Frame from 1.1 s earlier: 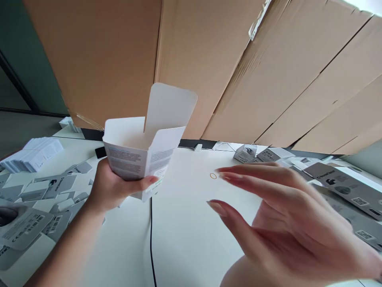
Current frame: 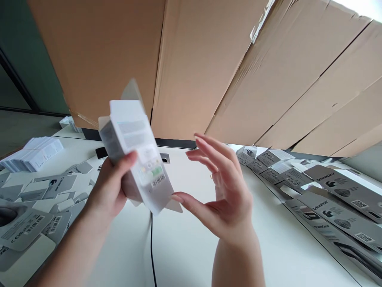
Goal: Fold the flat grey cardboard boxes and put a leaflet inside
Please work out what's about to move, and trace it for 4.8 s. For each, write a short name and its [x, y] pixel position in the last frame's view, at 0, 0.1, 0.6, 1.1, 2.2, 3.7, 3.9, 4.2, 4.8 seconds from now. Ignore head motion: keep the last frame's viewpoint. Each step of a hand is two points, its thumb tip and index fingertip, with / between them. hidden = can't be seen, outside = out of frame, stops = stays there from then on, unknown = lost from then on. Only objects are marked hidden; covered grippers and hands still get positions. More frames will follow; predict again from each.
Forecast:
grey cardboard box: [136, 159] [130, 156] [135, 146] [136, 154] [127, 144] [131, 161] [127, 160] [130, 163] [115, 151]
left hand: [139, 152]/[143, 144] [124, 137]/[130, 134] [132, 141]/[135, 135] [131, 144]/[128, 130] [148, 147]/[149, 151] [112, 139]/[120, 140] [108, 143]/[114, 143] [114, 140]/[121, 143] [90, 123]/[100, 126]
right hand: [168, 190]/[188, 141] [162, 199]/[169, 155] [183, 170]/[173, 172] [174, 168]/[172, 181] [160, 180]/[149, 172] [161, 191]/[155, 195] [145, 187]/[128, 172] [142, 180]/[127, 175] [187, 181]/[175, 153]

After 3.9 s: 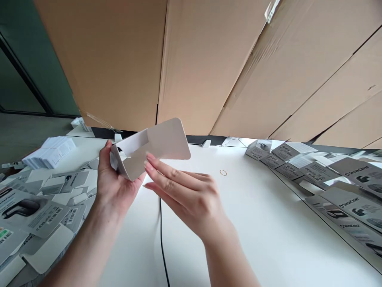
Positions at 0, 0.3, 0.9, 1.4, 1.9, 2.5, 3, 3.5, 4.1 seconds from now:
grey cardboard box: [134, 155] [138, 158] [123, 146] [127, 148] [126, 147] [128, 149] [138, 157] [137, 160] [141, 160]
left hand: [116, 139]/[122, 139] [122, 136]/[128, 139] [98, 119]/[108, 122] [112, 126]/[118, 128] [110, 127]/[114, 127] [108, 125]/[119, 127] [127, 131]/[133, 136] [127, 133]/[131, 140] [129, 133]/[137, 138]
right hand: [153, 181]/[136, 166] [150, 174]/[135, 170] [196, 174]/[183, 147] [181, 197]/[174, 160] [171, 185]/[179, 161] [173, 200]/[185, 164] [139, 195]/[177, 165] [148, 181]/[155, 172] [149, 183]/[167, 163]

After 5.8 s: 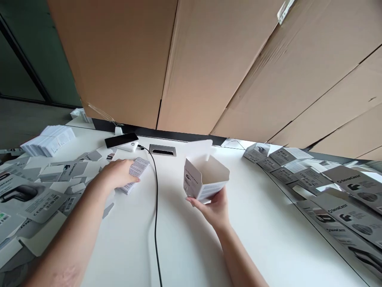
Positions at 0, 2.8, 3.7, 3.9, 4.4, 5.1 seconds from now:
grey cardboard box: [203, 179] [195, 186] [251, 171] [273, 175] [261, 178] [261, 178]
white printed leaflet: [134, 172] [151, 188] hidden hidden hidden hidden
left hand: [138, 177]/[135, 169] [157, 173]/[160, 174] [169, 167]/[173, 169] unknown
right hand: [188, 193]/[205, 173] [182, 199]/[199, 176] [211, 189]/[237, 170] [249, 189]/[275, 178] [250, 190]/[248, 190] [215, 185]/[214, 178]

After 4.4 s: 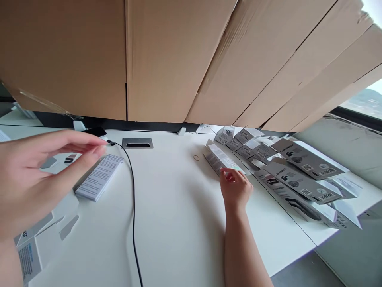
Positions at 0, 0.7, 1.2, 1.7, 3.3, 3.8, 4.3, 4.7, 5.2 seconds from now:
grey cardboard box: hidden outside outside outside [146, 154] [80, 169] [120, 171] [126, 156] [113, 152]
right hand: [219, 171]/[218, 171] [190, 172]/[190, 165] [170, 188]/[164, 180] [169, 189]/[163, 180] [134, 204]/[122, 111] [117, 170]/[134, 94] [101, 195]/[130, 157] [121, 161]/[144, 126] [119, 164]/[140, 101]

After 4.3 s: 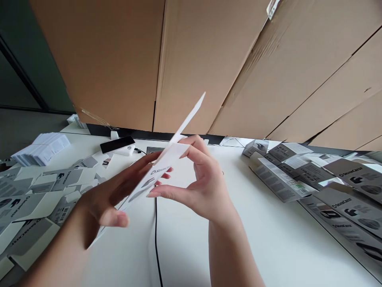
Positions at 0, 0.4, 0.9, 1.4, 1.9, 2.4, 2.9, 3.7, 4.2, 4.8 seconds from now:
grey cardboard box: [152, 177] [159, 164] [149, 161] [123, 149] [134, 152] [108, 145] [119, 149] [137, 153] [98, 139] [86, 138]
left hand: [133, 225]/[172, 163] [153, 196]/[163, 157] [161, 174]/[158, 150] [128, 140]/[135, 136] [131, 134]/[151, 139] unknown
right hand: [141, 194]/[163, 166] [158, 169]/[178, 142] [155, 171]/[174, 122] [149, 200]/[142, 162] [153, 173]/[140, 161] [134, 205]/[143, 145] [148, 170]/[151, 156] [158, 167]/[151, 170] [130, 231]/[131, 208] [125, 213]/[141, 201]

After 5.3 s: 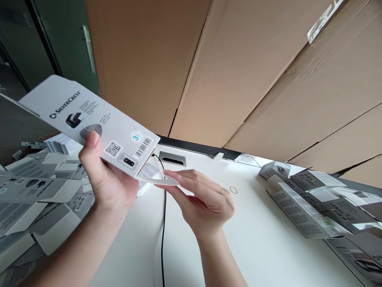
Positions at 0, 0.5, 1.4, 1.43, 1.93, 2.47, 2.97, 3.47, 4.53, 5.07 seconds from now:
grey cardboard box: [98, 128] [137, 139] [147, 154] [147, 155] [150, 162] [155, 160] [155, 154] [154, 168] [104, 101] [108, 107]
white printed leaflet: [148, 173] hidden hidden hidden hidden hidden hidden hidden [139, 181] [142, 188]
left hand: [92, 122]/[121, 118] [124, 122]/[149, 127] [126, 137]/[154, 121] [126, 137]/[156, 122] [126, 135]/[173, 144] [133, 141]/[176, 142] [146, 139]/[170, 140] [178, 197]/[174, 160] [132, 131]/[102, 100] [135, 137]/[115, 97]
right hand: [165, 180]/[165, 176] [166, 185]/[182, 182] [172, 196]/[197, 196] [173, 197]/[196, 197] [170, 206]/[195, 203] [166, 216]/[193, 201] [181, 209]/[194, 178] [335, 234]/[273, 169] [120, 212]/[129, 181] [134, 196]/[148, 171]

